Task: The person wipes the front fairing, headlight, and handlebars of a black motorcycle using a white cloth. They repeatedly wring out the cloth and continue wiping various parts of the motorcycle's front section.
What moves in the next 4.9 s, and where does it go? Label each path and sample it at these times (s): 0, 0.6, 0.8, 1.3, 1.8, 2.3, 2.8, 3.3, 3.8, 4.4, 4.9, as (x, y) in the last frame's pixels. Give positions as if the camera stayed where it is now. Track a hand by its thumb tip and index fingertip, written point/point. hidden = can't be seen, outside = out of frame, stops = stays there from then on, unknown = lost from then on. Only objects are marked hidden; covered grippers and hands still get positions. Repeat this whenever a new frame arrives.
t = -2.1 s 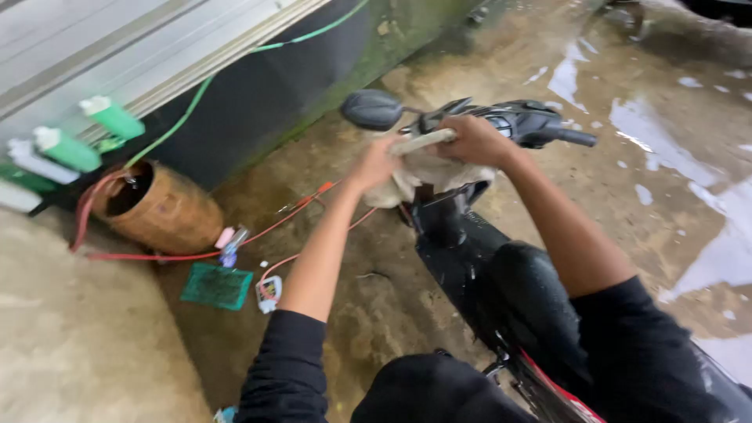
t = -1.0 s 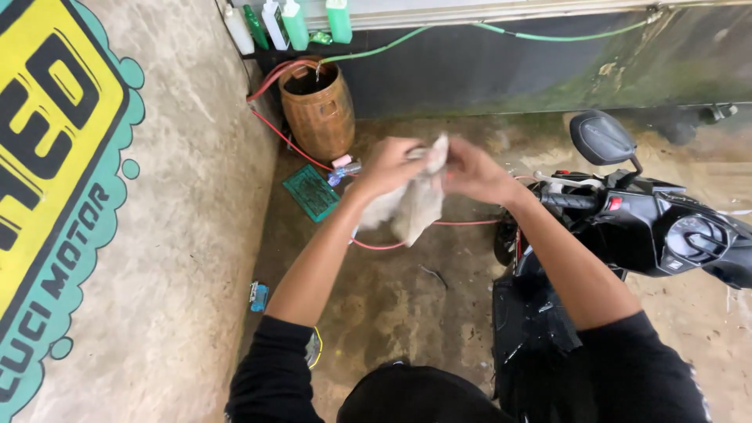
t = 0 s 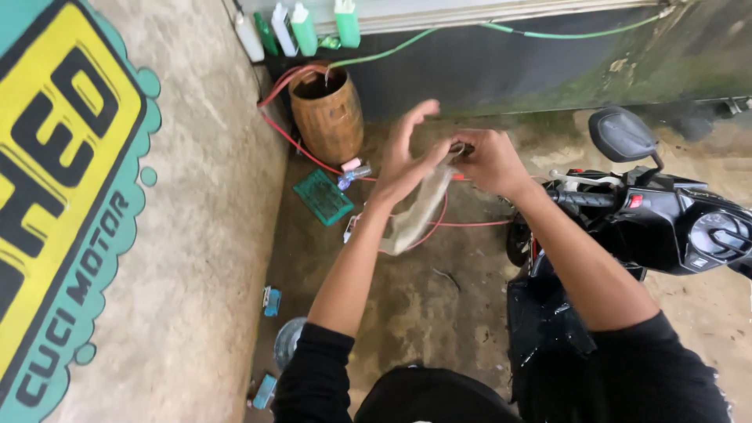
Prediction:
white cloth: (423, 206) (460, 169) (436, 172) (479, 170) (446, 134) (456, 157) (436, 147) (448, 158) (430, 135) (421, 139) (399, 149)
left hand: (450, 144)/(435, 99) (444, 190)/(461, 197) (436, 138)/(456, 150) (491, 154)/(496, 164) (441, 130)/(446, 152) (475, 169)/(460, 141) (429, 133)/(444, 158) (441, 130)/(453, 165) (429, 115)/(411, 132) (436, 154)/(422, 131) (391, 138)/(385, 157)
right hand: (453, 163)/(446, 150) (489, 118)/(482, 115) (449, 205)/(432, 211) (484, 150)/(493, 137) (493, 155)/(496, 91) (475, 161)/(468, 140) (472, 165)/(461, 126) (452, 136)/(462, 139) (432, 141)/(440, 149) (432, 152)/(413, 104) (421, 147)/(394, 147)

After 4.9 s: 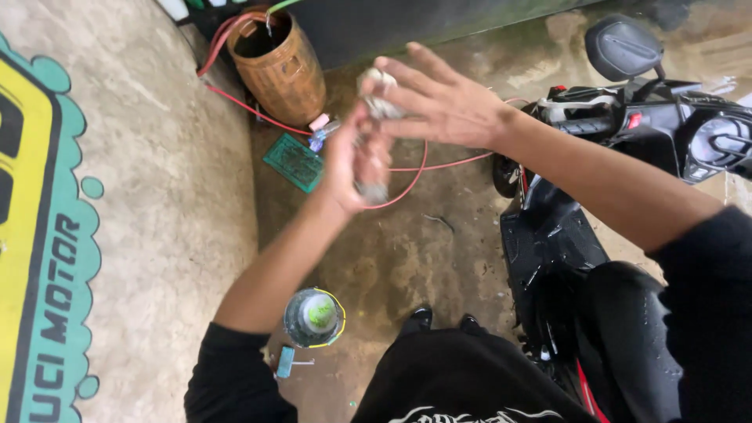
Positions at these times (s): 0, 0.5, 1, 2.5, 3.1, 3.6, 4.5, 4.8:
white cloth: (376, 118) (415, 85) (430, 101) (466, 140) (460, 97) (453, 79) (467, 152) (533, 152)
left hand: (363, 106)/(361, 130) (400, 45)/(406, 103) (424, 71)/(401, 95) (470, 116)/(468, 150) (459, 81)/(451, 98) (437, 70)/(451, 59) (483, 92)/(478, 94) (517, 74)/(499, 88)
right hand: (401, 112)/(371, 121) (414, 27)/(441, 56) (436, 105)/(447, 106) (476, 80)/(488, 103) (479, 104)/(464, 80) (479, 93)/(497, 40) (506, 139)/(508, 124) (549, 177)/(551, 151)

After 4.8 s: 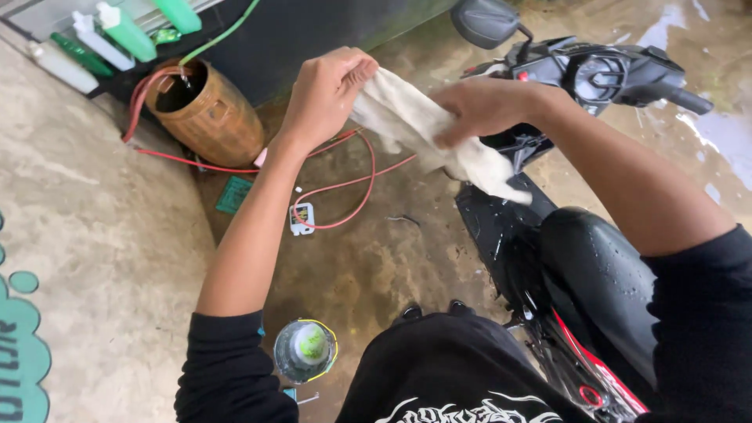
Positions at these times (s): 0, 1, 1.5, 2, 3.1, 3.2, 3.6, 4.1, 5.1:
white cloth: (421, 127) (489, 143) (566, 98) (509, 114) (493, 191) (494, 191) (523, 115) (531, 62) (511, 67)
left hand: (375, 63)/(371, 79) (451, 116)/(486, 70) (543, 29)/(569, 4) outside/(485, 2) (459, 167)/(455, 134) (450, 176)/(443, 150) (465, 96)/(464, 60) (418, 32)/(467, 14) (415, 15)/outside
right hand: (444, 146)/(442, 123) (529, 102)/(533, 98) (677, 79)/(677, 24) (566, 142)/(554, 136) (547, 175)/(550, 179) (538, 178)/(539, 187) (607, 115)/(611, 104) (652, 39)/(671, 3) (626, 63)/(629, 38)

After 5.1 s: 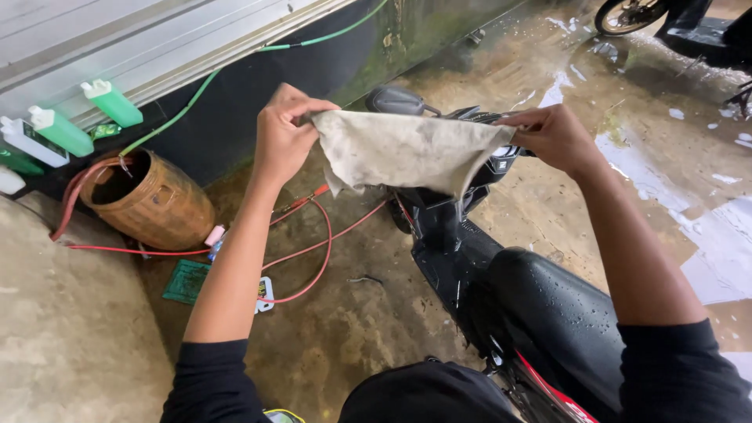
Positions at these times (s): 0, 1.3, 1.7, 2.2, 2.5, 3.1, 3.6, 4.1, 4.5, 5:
white cloth: (411, 150) (405, 176) (325, 180) (250, 203) (242, 180) (208, 106) (222, 83) (223, 43) (211, 31) (251, 39)
left hand: (322, 118)/(334, 106) (328, 155)/(328, 129) (237, 177)/(241, 170) (145, 197)/(149, 192) (166, 187)/(171, 191) (217, 110)/(210, 108) (207, 79)/(207, 74) (192, 25)/(195, 9) (207, 9)/(205, 6) (234, 42)/(245, 54)
right hand: (500, 139)/(498, 121) (488, 139)/(477, 124) (388, 141)/(382, 130) (298, 127)/(310, 134) (284, 133)/(283, 117) (218, 97)/(173, 61) (228, 64)/(232, 54) (241, 23)/(251, 28) (237, 16)/(241, 15) (265, 35)/(267, 43)

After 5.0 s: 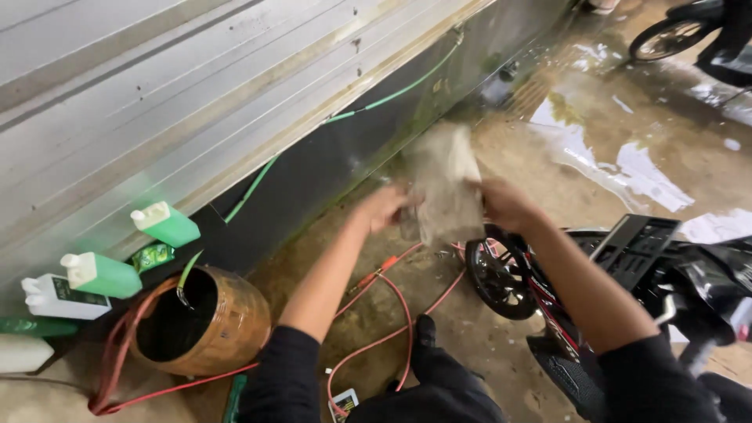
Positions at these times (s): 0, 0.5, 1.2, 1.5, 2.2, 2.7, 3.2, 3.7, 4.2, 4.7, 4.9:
white cloth: (444, 186) (457, 160) (586, 151) (589, 180) (591, 218) (649, 250) (661, 238) (654, 246) (625, 243) (639, 260) (627, 265)
left hand: (435, 202)/(428, 202) (436, 163)/(426, 159) (589, 126)/(579, 131) (596, 159)/(589, 160) (573, 176)/(571, 184) (596, 220)/(625, 224) (604, 238)/(665, 232) (607, 233)/(678, 228) (642, 237)/(665, 249) (609, 219)/(670, 237) (643, 217)/(668, 235)
right hand: (464, 181)/(462, 188) (479, 169)/(484, 175) (635, 158)/(630, 155) (631, 181)/(612, 168) (615, 234)/(614, 234) (619, 226)/(655, 241) (638, 223)/(663, 228) (627, 231)/(656, 237) (610, 242)/(626, 245) (627, 249)/(642, 265) (630, 254)/(645, 266)

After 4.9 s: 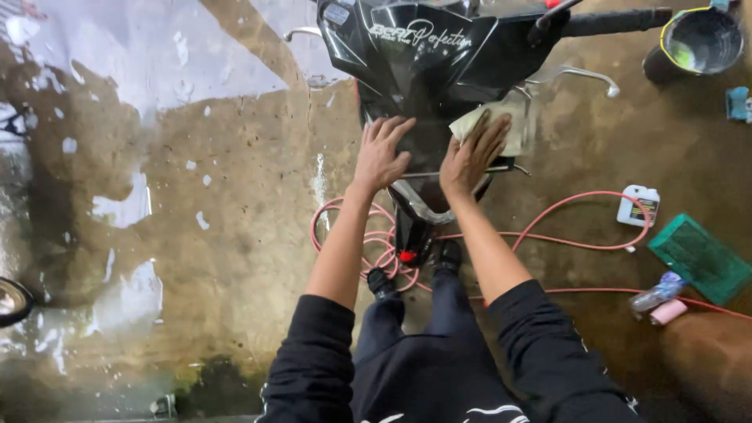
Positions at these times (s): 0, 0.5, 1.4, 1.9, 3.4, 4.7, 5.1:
white cloth: (491, 127) (414, 148) (473, 137) (407, 134) (412, 134) hidden (433, 106)
left hand: (408, 155)/(414, 119) (397, 135)/(405, 120) (400, 130)/(391, 103) (396, 134)/(398, 118) (388, 160)/(393, 117) (387, 157)/(396, 112) (384, 152)/(390, 108)
right hand: (456, 134)/(488, 112) (401, 171)/(395, 157) (433, 148)/(448, 129) (382, 167)/(379, 160) (380, 161)/(384, 149) (514, 93)/(520, 101) (418, 110)/(435, 94)

